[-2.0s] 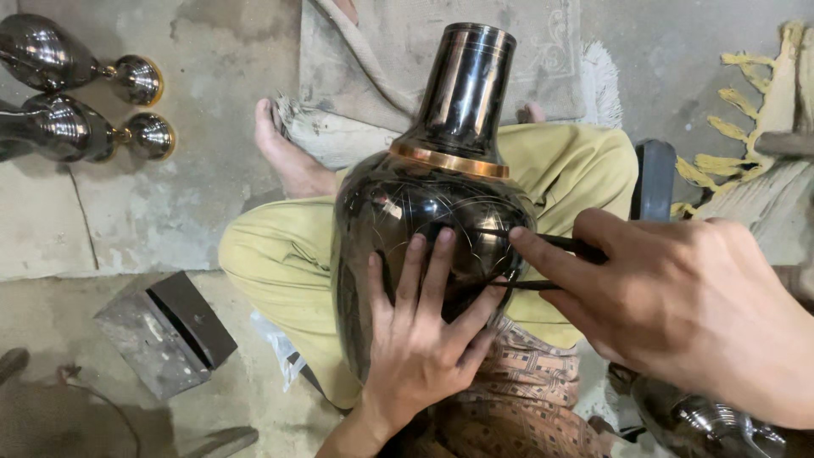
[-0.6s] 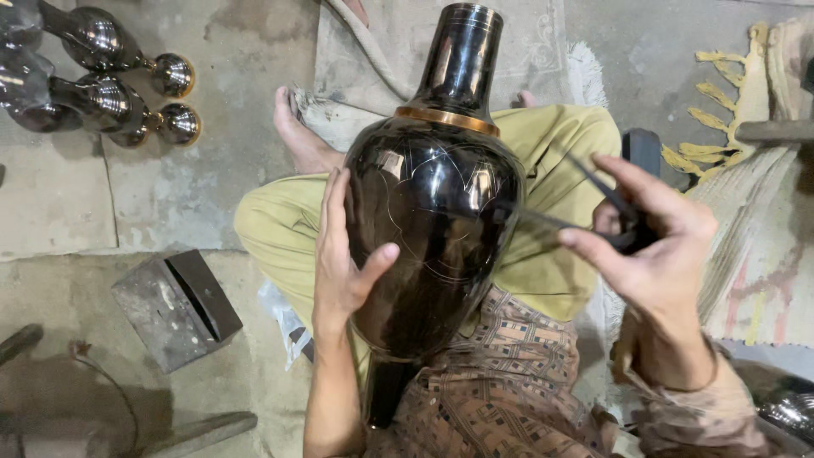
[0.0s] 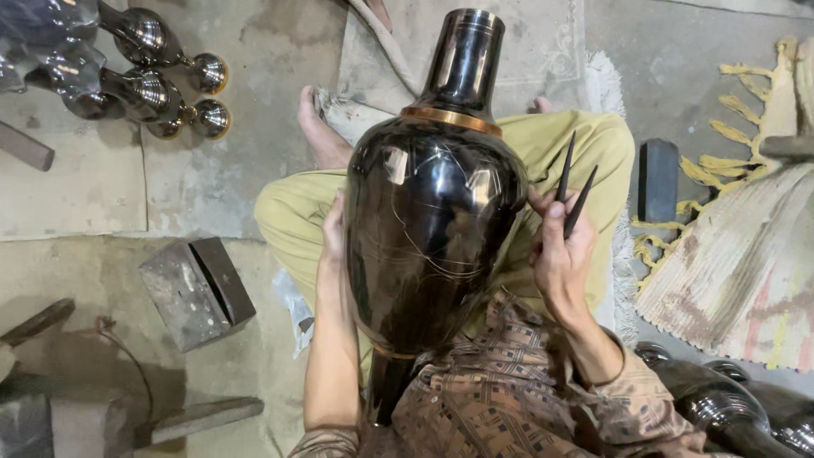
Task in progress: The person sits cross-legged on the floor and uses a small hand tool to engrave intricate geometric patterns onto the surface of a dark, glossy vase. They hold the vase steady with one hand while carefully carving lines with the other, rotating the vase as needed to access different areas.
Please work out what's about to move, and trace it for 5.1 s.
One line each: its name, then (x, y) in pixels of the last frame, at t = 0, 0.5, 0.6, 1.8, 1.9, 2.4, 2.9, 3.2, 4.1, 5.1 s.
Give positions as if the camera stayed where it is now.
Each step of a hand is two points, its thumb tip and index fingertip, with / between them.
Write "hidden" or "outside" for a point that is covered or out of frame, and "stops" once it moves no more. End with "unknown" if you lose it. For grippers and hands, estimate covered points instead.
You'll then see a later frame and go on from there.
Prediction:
large glossy black vase with copper collar: (432, 219) (441, 213) (442, 216) (437, 180) (438, 177) (424, 159) (446, 182) (453, 177) (447, 177) (439, 168)
black metal divider compass: (570, 197) (578, 208) (584, 216) (566, 203) (571, 195) (545, 125) (580, 181) (587, 194) (572, 198) (513, 199)
left hand: (338, 190)/(373, 180) (334, 191)/(340, 182) (350, 198)/(348, 187) (460, 204)/(446, 155) (465, 196)/(456, 150) (439, 129)/(410, 83) (491, 213)/(487, 205) (484, 219)/(502, 205) (493, 229)/(510, 187) (449, 259)/(370, 190)
right hand: (560, 206)/(546, 212) (573, 213)/(552, 209) (573, 219)/(557, 215) (545, 221)/(565, 172) (550, 212)/(571, 159) (519, 128)/(552, 96) (556, 200)/(578, 139) (570, 221)/(590, 159) (557, 224)/(567, 166) (546, 234)/(477, 204)

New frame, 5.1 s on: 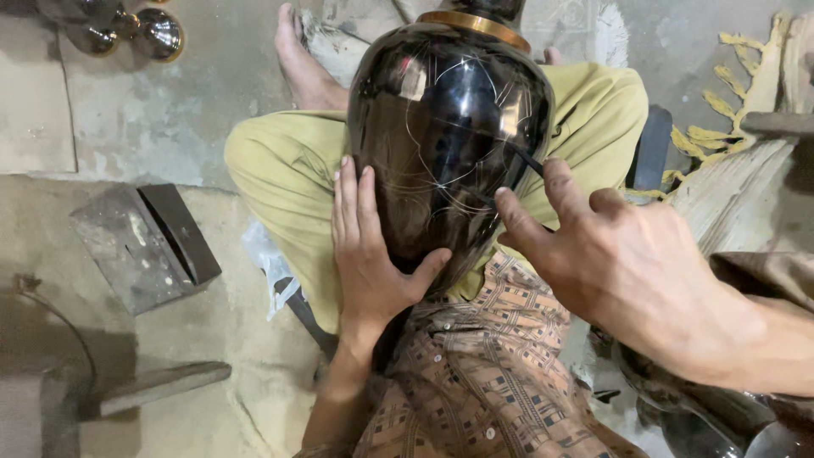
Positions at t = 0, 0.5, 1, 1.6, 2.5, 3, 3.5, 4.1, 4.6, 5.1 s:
black metal divider compass: (534, 184) (526, 185) (529, 193) (540, 191) (533, 186) (529, 192) (532, 191) (540, 184) (539, 182) (589, 108)
left hand: (453, 248)/(362, 165) (451, 252)/(353, 180) (450, 253)/(352, 180) (444, 253)/(346, 183) (444, 257)/(342, 181) (447, 255)/(342, 178) (444, 253)/(340, 178) (444, 255)/(343, 180) (442, 254)/(339, 178) (406, 227)/(330, 147)
right hand: (569, 227)/(492, 188) (533, 190)/(473, 157) (542, 203)/(482, 170) (554, 222)/(496, 191) (564, 214)/(510, 175) (549, 223)/(524, 155) (534, 226)/(517, 161) (575, 190)/(533, 156) (563, 195)/(521, 153) (561, 125)/(563, 115)

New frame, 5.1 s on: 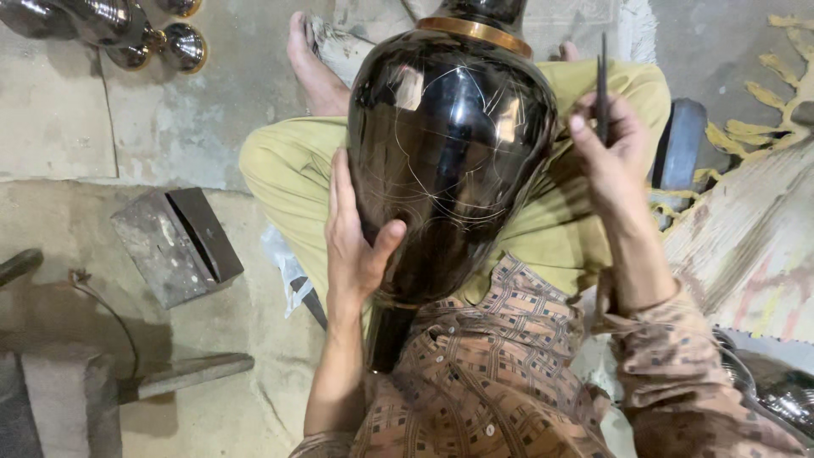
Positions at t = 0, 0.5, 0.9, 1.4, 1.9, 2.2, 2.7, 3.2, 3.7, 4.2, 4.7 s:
large glossy black vase with copper collar: (446, 142) (441, 161) (446, 167) (448, 167) (447, 165) stops
black metal divider compass: (602, 102) (605, 132) (600, 161) (610, 207) (601, 205) (600, 205) (598, 205) (597, 205) stops
left hand: (403, 226)/(335, 149) (335, 198)/(356, 145) (351, 192)/(327, 139) (508, 236)/(516, 197) (506, 234)/(523, 185) (504, 235)/(522, 183) stops
right hand: (572, 121)/(575, 110) (582, 146)/(576, 139) (591, 167)/(567, 147) (588, 225)/(626, 173) (579, 226)/(602, 170) (578, 226)/(600, 171) (574, 225)/(596, 172) (578, 226)/(596, 173) (576, 226)/(596, 173) (577, 223)/(589, 166) (576, 224)/(590, 168)

